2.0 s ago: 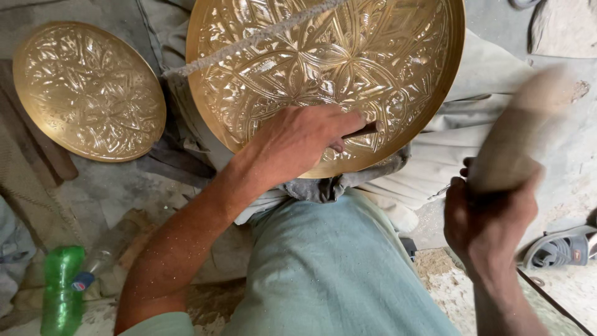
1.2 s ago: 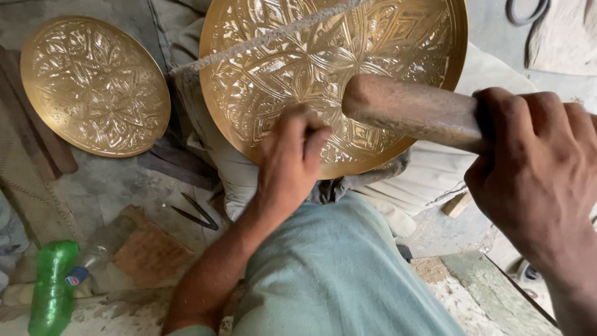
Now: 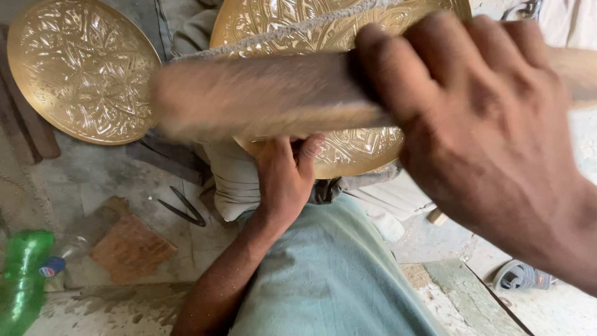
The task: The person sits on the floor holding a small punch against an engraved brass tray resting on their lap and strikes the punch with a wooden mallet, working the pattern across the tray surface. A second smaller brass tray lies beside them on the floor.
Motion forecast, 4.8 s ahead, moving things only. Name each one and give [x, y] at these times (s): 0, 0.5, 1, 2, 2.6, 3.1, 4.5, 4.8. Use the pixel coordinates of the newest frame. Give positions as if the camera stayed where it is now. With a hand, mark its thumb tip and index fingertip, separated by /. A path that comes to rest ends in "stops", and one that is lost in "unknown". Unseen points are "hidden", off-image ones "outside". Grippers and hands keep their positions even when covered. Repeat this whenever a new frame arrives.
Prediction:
wooden mallet: [354, 91] [462, 137] [499, 122] [335, 100] [440, 101] [475, 134] [446, 105] [485, 76]
small metal punch: [295, 140] [350, 130] [359, 129] hidden [323, 122] [361, 132] [334, 123] [335, 124]
left hand: [322, 140]/[302, 138] [350, 130]/[356, 119] [345, 130]/[367, 116] [312, 140]/[300, 141] [334, 135]/[320, 123] [341, 132]/[360, 122] [343, 137]/[334, 119] [342, 140]/[332, 125]
right hand: [409, 86]/[392, 48] [491, 149]/[491, 112] [494, 150]/[493, 123] [389, 92]/[364, 55] [482, 109]/[470, 73] [479, 162]/[479, 130] [482, 109]/[470, 77] [484, 117]/[500, 71]

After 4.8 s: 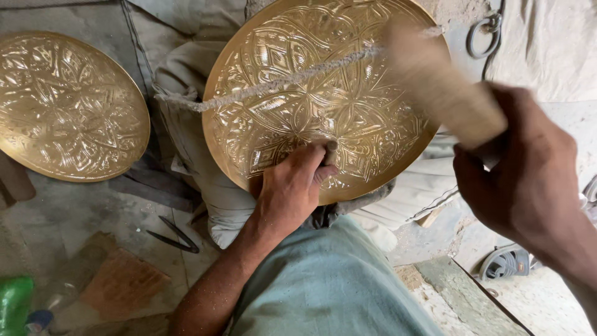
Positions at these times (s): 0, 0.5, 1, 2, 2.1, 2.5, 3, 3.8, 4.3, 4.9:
wooden mallet: [466, 107] [447, 116] [472, 98] [433, 134] [429, 116] [424, 127] [438, 104] [414, 132] [436, 155] [444, 187]
small metal punch: [328, 154] [325, 151] [324, 156] [318, 159] [320, 153] [319, 160] [318, 157] [307, 170] [307, 163] [355, 163]
left hand: [336, 168]/[325, 155] [334, 165]/[326, 142] [332, 170]/[324, 149] [331, 167]/[318, 150] [332, 167]/[316, 154] [330, 169]/[318, 158] [329, 169]/[319, 152] [326, 168]/[312, 152] [325, 167]/[308, 140] [353, 183]/[366, 151]
right hand: [468, 144]/[479, 102] [459, 143]/[457, 97] [467, 145]/[470, 97] [457, 129]/[439, 102] [453, 133]/[438, 108] [465, 138]/[444, 99] [447, 130]/[448, 81] [437, 134]/[428, 84] [447, 153]/[438, 116] [426, 207]/[459, 185]

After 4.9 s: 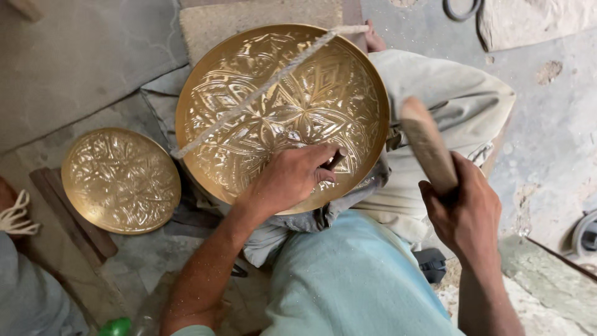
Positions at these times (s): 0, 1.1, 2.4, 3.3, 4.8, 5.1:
wooden mallet: [437, 161] [439, 168] [449, 147] [446, 161] [445, 144] [440, 140]
left hand: [337, 180]/[338, 148] [328, 170]/[340, 157] [325, 170]/[333, 159] [330, 174]/[324, 159] [331, 172]/[324, 153] [330, 171]/[322, 154]
right hand: [426, 185]/[451, 155] [444, 182]/[445, 150] [438, 171]/[447, 140] [447, 166]/[439, 137] [444, 145]/[456, 119] [439, 153]/[443, 121]

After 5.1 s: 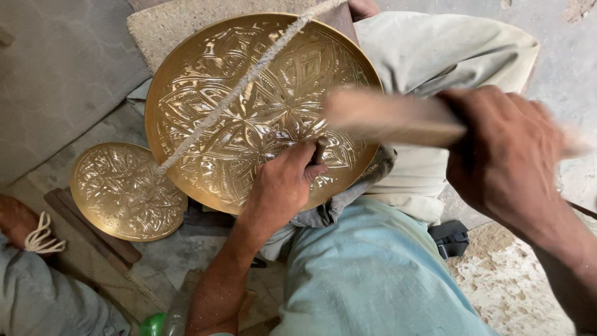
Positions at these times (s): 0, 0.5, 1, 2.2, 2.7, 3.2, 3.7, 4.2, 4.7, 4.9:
wooden mallet: [443, 123] [460, 99] [424, 112] [410, 112] [403, 173] [408, 248] [408, 248] [405, 190] [443, 149] [480, 132]
small metal punch: [317, 153] [315, 156] [312, 152] [307, 154] [79, 95] [150, 61] [94, 183] [263, 213] [362, 158] [366, 154]
large engraved brass tray: [264, 112] [264, 112] [264, 112] [264, 112] [264, 112] [275, 119] [273, 117] [264, 116] stops
left hand: [326, 166]/[316, 149] [326, 169]/[316, 144] [322, 166]/[312, 144] [318, 168]/[309, 143] [92, 76]/[92, 83] [176, 32]/outside [113, 189]/[128, 184] [286, 210]/[263, 188] [356, 176]/[369, 142] [359, 174]/[366, 150]
right hand: [445, 135]/[447, 98] [440, 139]/[459, 102] [436, 130]/[437, 93] [430, 136]/[425, 113] [402, 140]/[430, 105] [365, 35]/[366, 49] [304, 169]/[383, 83] [380, 144]/[404, 94] [423, 177]/[446, 137] [448, 181]/[472, 146]

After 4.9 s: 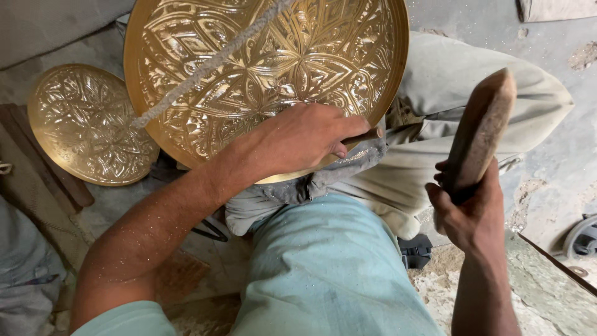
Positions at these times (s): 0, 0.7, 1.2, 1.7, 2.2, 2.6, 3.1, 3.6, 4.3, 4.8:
wooden mallet: [474, 145] [471, 169] [445, 165] [476, 157] [486, 151] [438, 151] [498, 139] [434, 159] [468, 125] [445, 103]
small metal punch: [360, 137] [359, 143] [359, 140] [363, 139] [357, 141] [355, 137] [357, 138] [353, 139] [320, 141] [255, 136]
left hand: [348, 157]/[361, 133] [340, 156]/[367, 137] [340, 152]/[357, 137] [342, 155]/[359, 133] [343, 155]/[356, 135] [339, 154]/[353, 132] [342, 154]/[354, 132] [340, 155]/[349, 133] [325, 159]/[327, 130] [279, 144]/[264, 138]
right hand: [432, 186]/[463, 157] [433, 199]/[457, 165] [442, 193]/[465, 159] [433, 191]/[461, 154] [436, 190]/[459, 157] [440, 181]/[463, 141] [435, 183]/[466, 145] [437, 184]/[453, 150] [419, 165]/[450, 141] [412, 148]/[439, 119]

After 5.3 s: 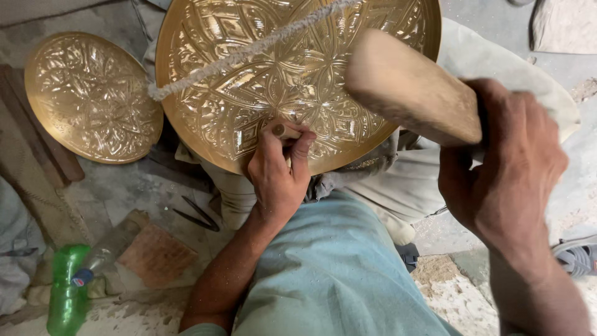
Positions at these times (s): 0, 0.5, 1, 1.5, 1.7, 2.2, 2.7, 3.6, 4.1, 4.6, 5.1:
wooden mallet: [443, 105] [431, 119] [400, 101] [479, 101] [482, 140] [460, 151] [434, 103] [473, 159] [453, 95] [389, 100] [387, 83]
small metal punch: [287, 133] [292, 121] [307, 132] [342, 122] [368, 136] [354, 127] [324, 124] [370, 144] [307, 121] [306, 134] [308, 126]
left hand: [310, 133]/[296, 130] [314, 132]/[296, 118] [327, 135]/[313, 130] [341, 128]/[347, 114] [347, 131]/[369, 129] [342, 132]/[351, 126] [337, 134]/[325, 119] [348, 143]/[370, 138] [326, 132]/[312, 127] [323, 134]/[308, 129] [327, 134]/[308, 134]
right hand: [455, 127]/[473, 87] [475, 142]/[461, 82] [437, 106]/[426, 48] [482, 137]/[484, 99] [471, 178]/[484, 140] [481, 161]/[480, 132] [474, 116]/[462, 70] [462, 189]/[473, 155] [482, 123]/[490, 79] [420, 97]/[410, 54] [435, 99]/[416, 48]

